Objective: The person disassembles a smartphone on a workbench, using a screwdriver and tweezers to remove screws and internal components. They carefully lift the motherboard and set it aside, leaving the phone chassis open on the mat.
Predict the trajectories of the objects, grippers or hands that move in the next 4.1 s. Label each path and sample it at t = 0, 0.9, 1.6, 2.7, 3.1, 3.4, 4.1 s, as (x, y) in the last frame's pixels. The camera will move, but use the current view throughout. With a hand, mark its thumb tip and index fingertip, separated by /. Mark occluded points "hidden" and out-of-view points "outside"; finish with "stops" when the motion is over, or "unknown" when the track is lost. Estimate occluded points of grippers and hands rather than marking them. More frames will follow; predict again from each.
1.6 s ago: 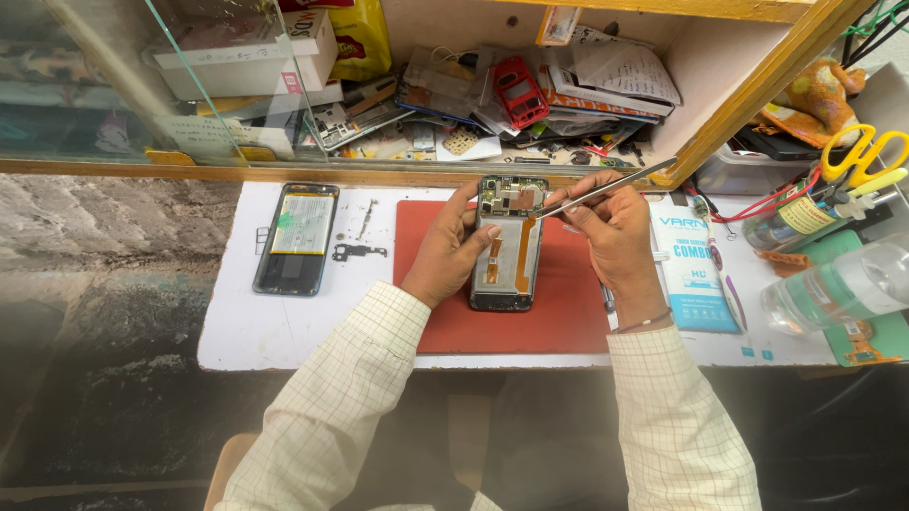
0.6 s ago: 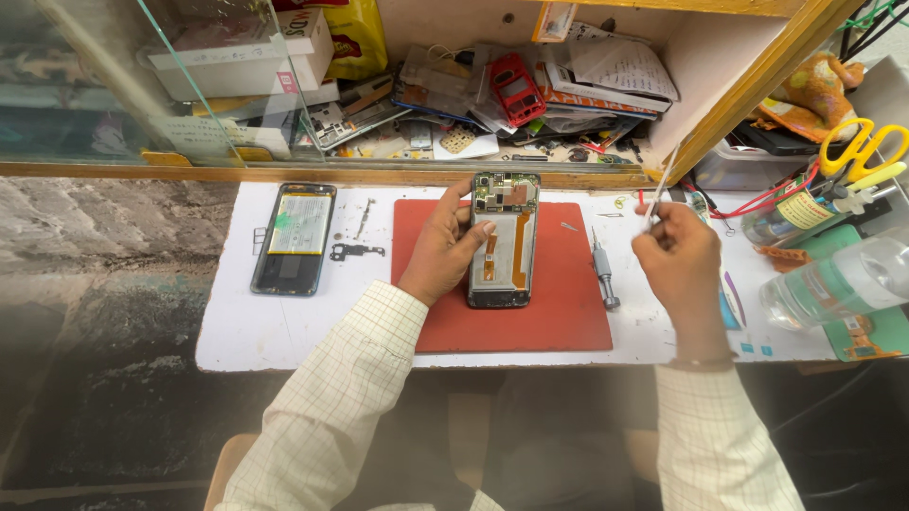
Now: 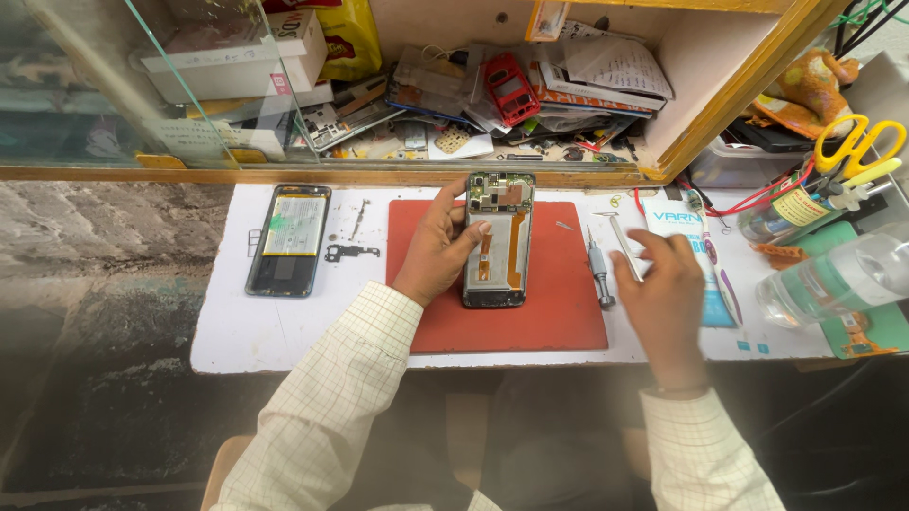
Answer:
right hand: (612, 257)/(628, 235) (517, 224)/(525, 218) (523, 234)/(526, 225) (547, 244)/(546, 226) (554, 217)/(557, 194) (554, 220)/(555, 198) (666, 261)/(666, 241)

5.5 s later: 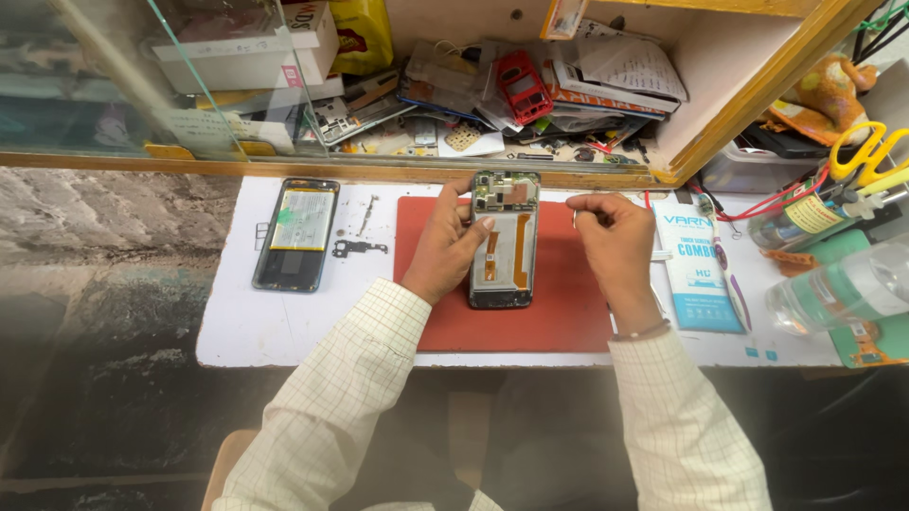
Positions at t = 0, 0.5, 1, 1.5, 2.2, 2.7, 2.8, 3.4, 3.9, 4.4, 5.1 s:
small thin metal blade: (574, 219) (555, 214) (550, 211) (546, 217) (547, 216) (540, 206) stops
right hand: (577, 217)/(571, 201) (555, 216)/(557, 204) (549, 223)/(554, 208) (548, 225)/(551, 214) (552, 223)/(552, 210) (549, 205)/(547, 194) stops

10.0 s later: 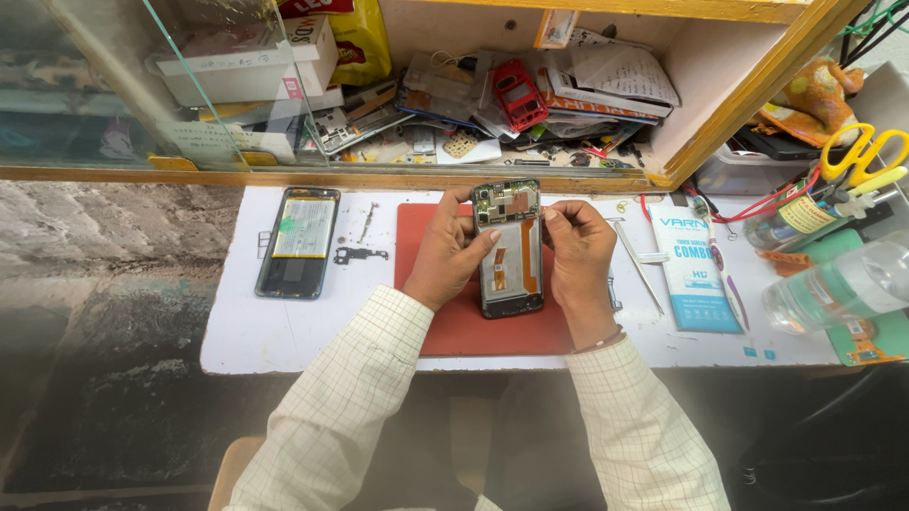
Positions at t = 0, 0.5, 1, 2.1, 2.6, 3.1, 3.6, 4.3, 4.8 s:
small thin metal blade: (541, 212) (543, 212) (560, 222) (549, 206) (546, 199) stops
right hand: (549, 212)/(548, 214) (552, 212)/(549, 213) (568, 226)/(572, 215) (560, 213)/(562, 204) (551, 203)/(554, 195) (551, 201)/(552, 194) (547, 201)/(547, 193) (554, 200)/(551, 191) (555, 201)/(550, 192)

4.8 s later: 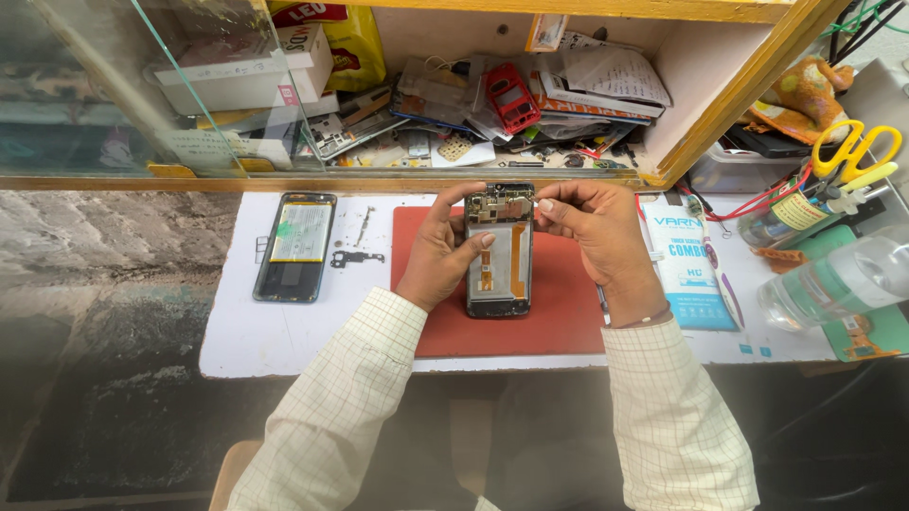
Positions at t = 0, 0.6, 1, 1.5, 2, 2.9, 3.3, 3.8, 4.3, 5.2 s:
open smartphone chassis with orange flex cables: (500, 250) (498, 251) (498, 252) (500, 251) (500, 251) (497, 252) (498, 251) (495, 251) (492, 252) (482, 262)
phone motherboard: (498, 206) (497, 205) (498, 207) (500, 206) (499, 211) (539, 233) (572, 215) (568, 207) (551, 217) (538, 236)
small thin metal blade: (535, 200) (578, 201) (584, 221) hidden hidden hidden hidden hidden hidden hidden
left hand: (494, 240)/(482, 186) (493, 239)/(481, 188) (494, 239)/(482, 188) (494, 238)/(484, 188) (493, 241)/(485, 187) (491, 239)/(468, 176) (491, 237)/(468, 176) (489, 236)/(464, 176) (485, 236)/(461, 181) (465, 234)/(443, 206)
right hand: (547, 204)/(541, 196) (583, 209)/(586, 197) (591, 222)/(591, 216) (566, 205)/(566, 182) (522, 224)/(526, 204) (550, 249)/(564, 248) (575, 235)/(592, 235) (575, 226)/(589, 221) (575, 229)/(567, 222) (557, 251)/(558, 239)

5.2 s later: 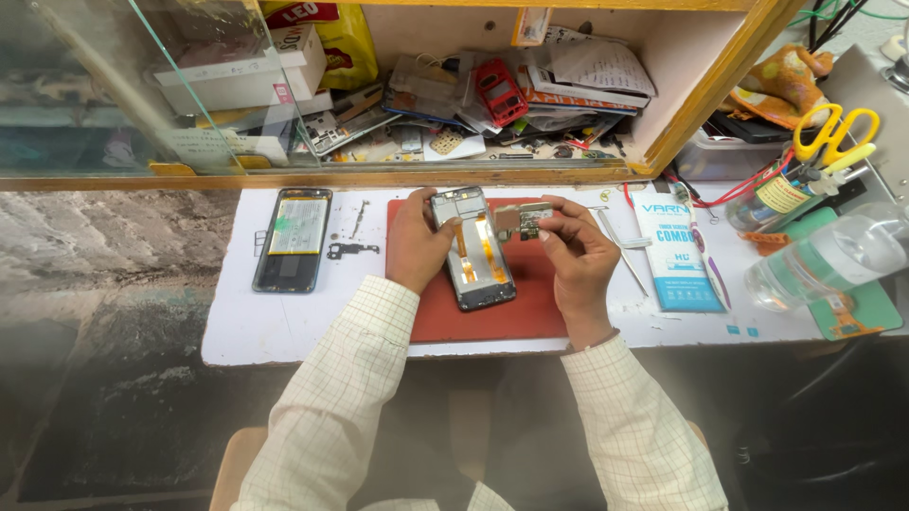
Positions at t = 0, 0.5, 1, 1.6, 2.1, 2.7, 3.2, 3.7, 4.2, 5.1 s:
open smartphone chassis with orange flex cables: (473, 250) (482, 282) stops
phone motherboard: (524, 221) (515, 231) (509, 239) (521, 237) (523, 242) (516, 239) (515, 240) (503, 226) stops
left hand: (455, 223)/(434, 195) (473, 233)/(464, 200) (504, 261)/(491, 226) (495, 258)/(488, 203) (494, 257)/(503, 228) (486, 241)/(489, 226) (486, 242)/(487, 225) (491, 253)/(485, 209) stops
right hand: (543, 235)/(544, 223) (539, 241)/(552, 228) (537, 245)/(543, 226) (520, 247)/(521, 232) (530, 246)/(533, 213) (535, 244)/(526, 229) (532, 246)/(523, 231) (528, 253)/(543, 220) (508, 280)/(493, 240) (505, 277)/(492, 232)

